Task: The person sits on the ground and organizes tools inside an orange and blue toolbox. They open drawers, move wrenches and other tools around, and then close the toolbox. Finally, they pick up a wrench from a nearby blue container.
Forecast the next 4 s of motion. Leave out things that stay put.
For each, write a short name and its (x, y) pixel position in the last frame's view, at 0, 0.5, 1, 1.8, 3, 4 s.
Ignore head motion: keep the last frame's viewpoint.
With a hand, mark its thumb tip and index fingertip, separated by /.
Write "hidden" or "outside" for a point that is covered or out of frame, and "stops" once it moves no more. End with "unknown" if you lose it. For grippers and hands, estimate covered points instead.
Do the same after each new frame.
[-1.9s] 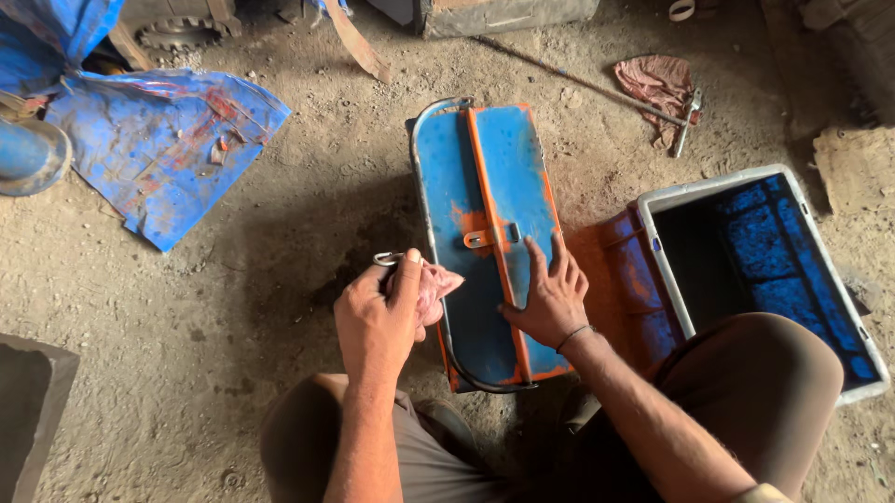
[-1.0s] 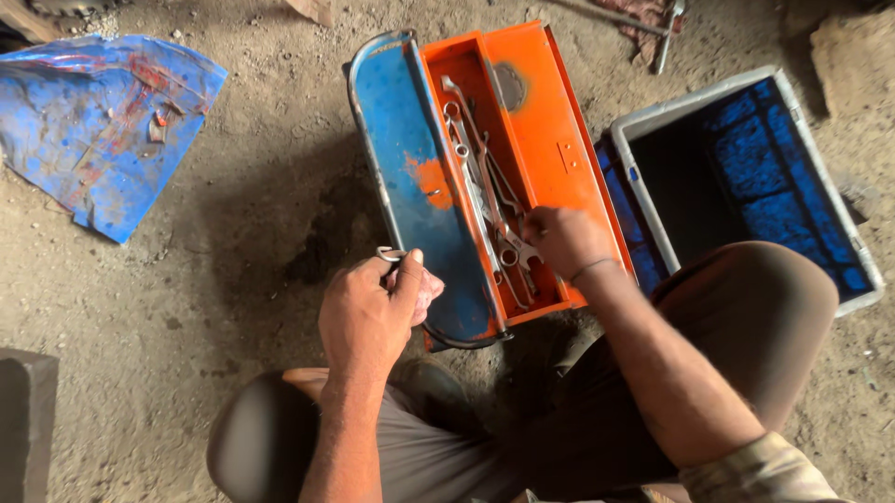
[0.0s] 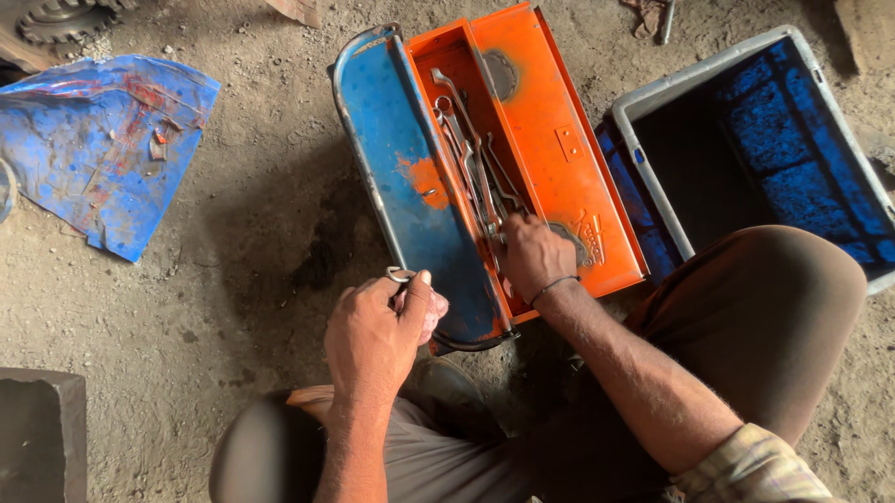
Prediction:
pink rag bunched with a metal padlock: (425, 302) (429, 311) (433, 312) (440, 319) (446, 323) (438, 323)
long steel ring spanner: (466, 123) (466, 123) (466, 123) (484, 131) (474, 156) (474, 156)
open-ended steel spanner: (487, 203) (489, 176) (475, 207) (493, 214) stops
left hand: (427, 277)/(416, 290) (432, 285)/(418, 297) (445, 287)/(428, 305) (456, 295)/(438, 308) (462, 301)/(442, 318) (456, 297)/(443, 315)
right hand: (492, 243)/(508, 232) (505, 213)/(504, 219) (506, 228)/(512, 196) (519, 192)/(534, 171) (502, 266)/(510, 241) (515, 223)/(508, 216)

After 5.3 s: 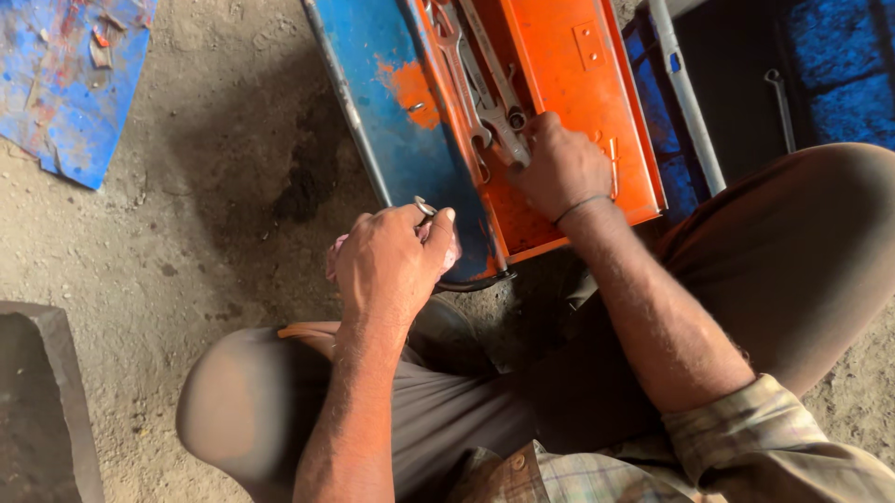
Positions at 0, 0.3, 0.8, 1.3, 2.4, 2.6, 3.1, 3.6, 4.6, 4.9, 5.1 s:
orange and blue metal toolbox: (475, 98) (475, 98) (475, 98) (475, 98) (475, 98) (475, 98) (480, 98) (493, 92) (487, 102) (500, 97) (498, 98)
pink rag bunched with a metal padlock: (435, 238) (438, 240) (438, 237) (447, 212) (446, 207) (446, 205) (444, 199) (440, 196) (429, 197) stops
open-ended steel spanner: (503, 137) (514, 189) (501, 208) stops
left hand: (447, 213)/(429, 228) (451, 217)/(432, 235) (447, 213)/(432, 233) (458, 187)/(442, 208) (456, 183)/(440, 209) (455, 183)/(439, 209) (450, 177)/(436, 197) (446, 177)/(431, 200) (439, 165)/(426, 185) stops
right hand: (499, 160)/(533, 137) (500, 132)/(510, 131) (521, 185)/(535, 185) (480, 110)/(469, 92) (639, 78)/(667, 84) (587, 107)/(635, 86) (584, 115)/(630, 128) (650, 80)/(682, 78) (696, 15)/outside (592, 111)/(596, 88) (617, 102)/(620, 74)

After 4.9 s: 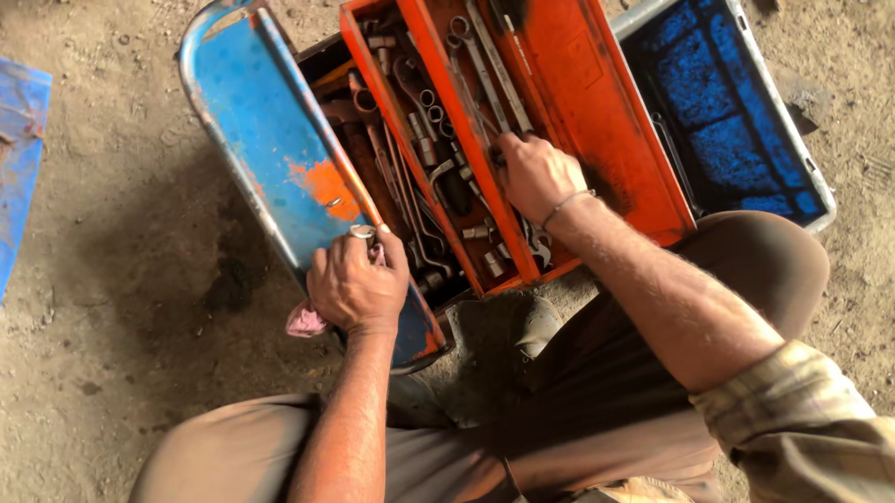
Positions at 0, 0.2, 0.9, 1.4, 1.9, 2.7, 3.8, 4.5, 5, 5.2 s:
pink rag bunched with a metal padlock: (373, 254) (374, 253) (390, 247) (325, 259) (325, 253) (294, 253) (283, 252) (283, 249) stops
L-shaped steel socket handle: (441, 189) (441, 189) (444, 189) (451, 174) (460, 155) (744, 100) hidden hidden hidden hidden
left hand: (379, 226)/(371, 244) (381, 226)/(372, 240) (368, 210)/(372, 229) (293, 236)/(308, 232) (300, 224)/(314, 229) (312, 226)/(296, 248) (291, 226)/(286, 246) (292, 226)/(291, 245) (292, 226)/(291, 245) (288, 223)/(283, 242)
right hand: (508, 166)/(508, 148) (527, 158)/(525, 135) (454, 226)/(459, 215) (468, 176)/(447, 149) (457, 124)/(470, 107) (789, 68)/(795, 63) (468, 160)/(477, 122) (474, 180)/(480, 161) (476, 181)/(485, 170) (479, 186)/(488, 176)

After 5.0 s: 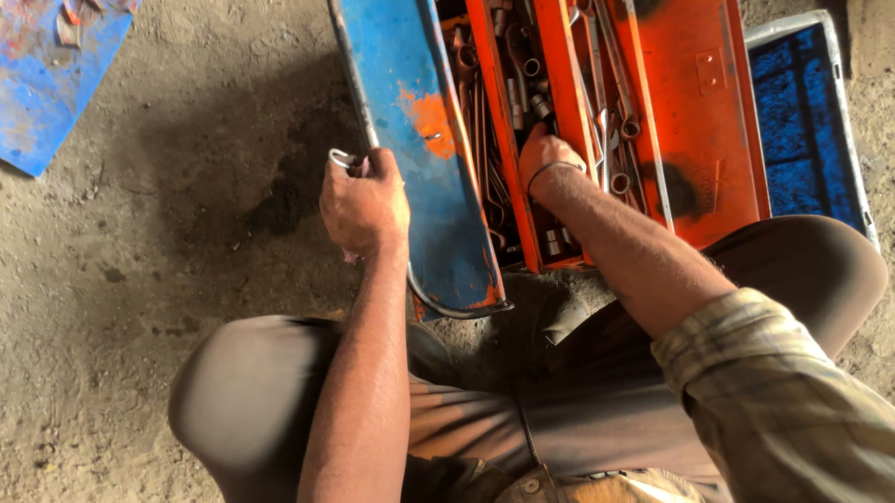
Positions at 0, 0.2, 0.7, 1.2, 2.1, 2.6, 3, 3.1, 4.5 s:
orange and blue metal toolbox: (520, 123) (520, 116) (516, 118) (519, 122) (537, 143) (532, 148) (529, 145) (529, 142) (534, 128)
pink rag bunched with a metal padlock: (357, 172) (357, 169) (354, 169) (357, 171) (361, 167) (361, 165) (367, 158) (368, 159) (380, 158)
small steel socket: hidden hidden hidden (578, 164) (546, 224) (546, 224) hidden hidden hidden
left hand: (375, 153)/(365, 172) (371, 149)/(359, 168) (371, 147)/(359, 164) (373, 148)/(361, 169) (377, 148)/(359, 163) (377, 147)/(363, 165) (382, 141)/(366, 154) stops
right hand: (535, 166)/(546, 158) (537, 172)/(547, 165) (535, 176)/(550, 177) (575, 165)/(584, 159) (612, 178)/(610, 175) (567, 255)/(561, 242) (544, 228)/(545, 192) (543, 217)/(539, 189) (571, 99)/(573, 90)

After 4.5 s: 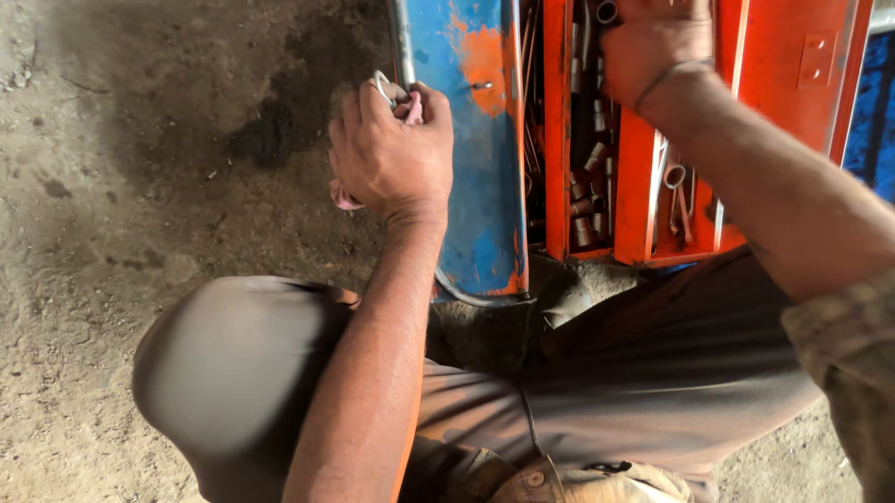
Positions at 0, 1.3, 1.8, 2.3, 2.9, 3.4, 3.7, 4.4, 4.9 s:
orange and blue metal toolbox: (587, 98) (614, 90) (608, 94) (607, 87) (608, 85) (580, 84) (573, 87) (587, 86) (601, 81)
pink rag bunched with a metal padlock: (406, 109) (410, 120) (417, 119) (415, 117) (417, 113) (385, 103) (379, 96) (382, 84) (394, 84)
shiny steel socket: hidden hidden hidden hidden outside outside (813, 163) hidden hidden
left hand: (414, 85)/(390, 100) (427, 90)/(415, 107) (427, 95)/(416, 109) (426, 93)/(414, 106) (429, 92)/(409, 102) (404, 91)/(388, 99) (402, 80)/(381, 96) (409, 70)/(380, 87) (426, 78)/(404, 94)
right hand: (625, 66)/(629, 55) (594, 51)/(599, 68) unknown

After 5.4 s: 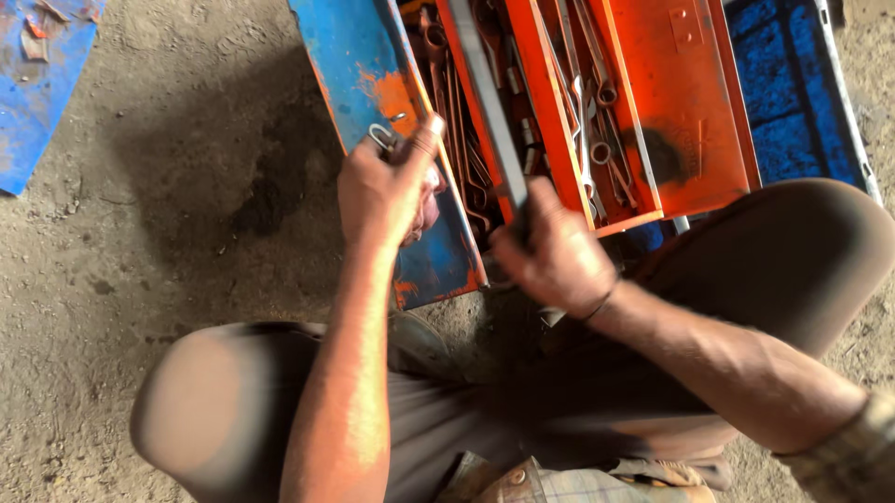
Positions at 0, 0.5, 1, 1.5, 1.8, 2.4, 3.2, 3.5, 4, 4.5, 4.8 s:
orange and blue metal toolbox: (503, 105) (498, 109) (507, 119) (495, 128) (461, 132) (424, 120) (401, 123) (360, 129) stops
pink rag bunched with a metal padlock: (417, 193) (328, 258) (327, 244) (247, 283) (216, 291) (249, 262) (252, 205) (268, 218) (283, 214) (315, 208) (316, 205)
left hand: (446, 138)/(414, 168) (370, 211)/(342, 218) (358, 178)/(343, 207) (277, 214)/(260, 258) (247, 228)/(230, 253) (270, 219)/(261, 232) (274, 149)/(265, 185) (217, 138)/(223, 151) (250, 156)/(242, 170) (280, 162)/(255, 180) (286, 165)/(267, 200)
right hand: (500, 240)/(505, 209) (485, 217)/(510, 218) (454, 235)/(474, 246) (412, 272)/(436, 263) (449, 259)/(467, 257) (460, 214)/(481, 207) (459, 223)/(470, 210) (435, 196)/(453, 160) (423, 182)/(421, 142) (431, 151)/(432, 135) (427, 117)/(442, 109)

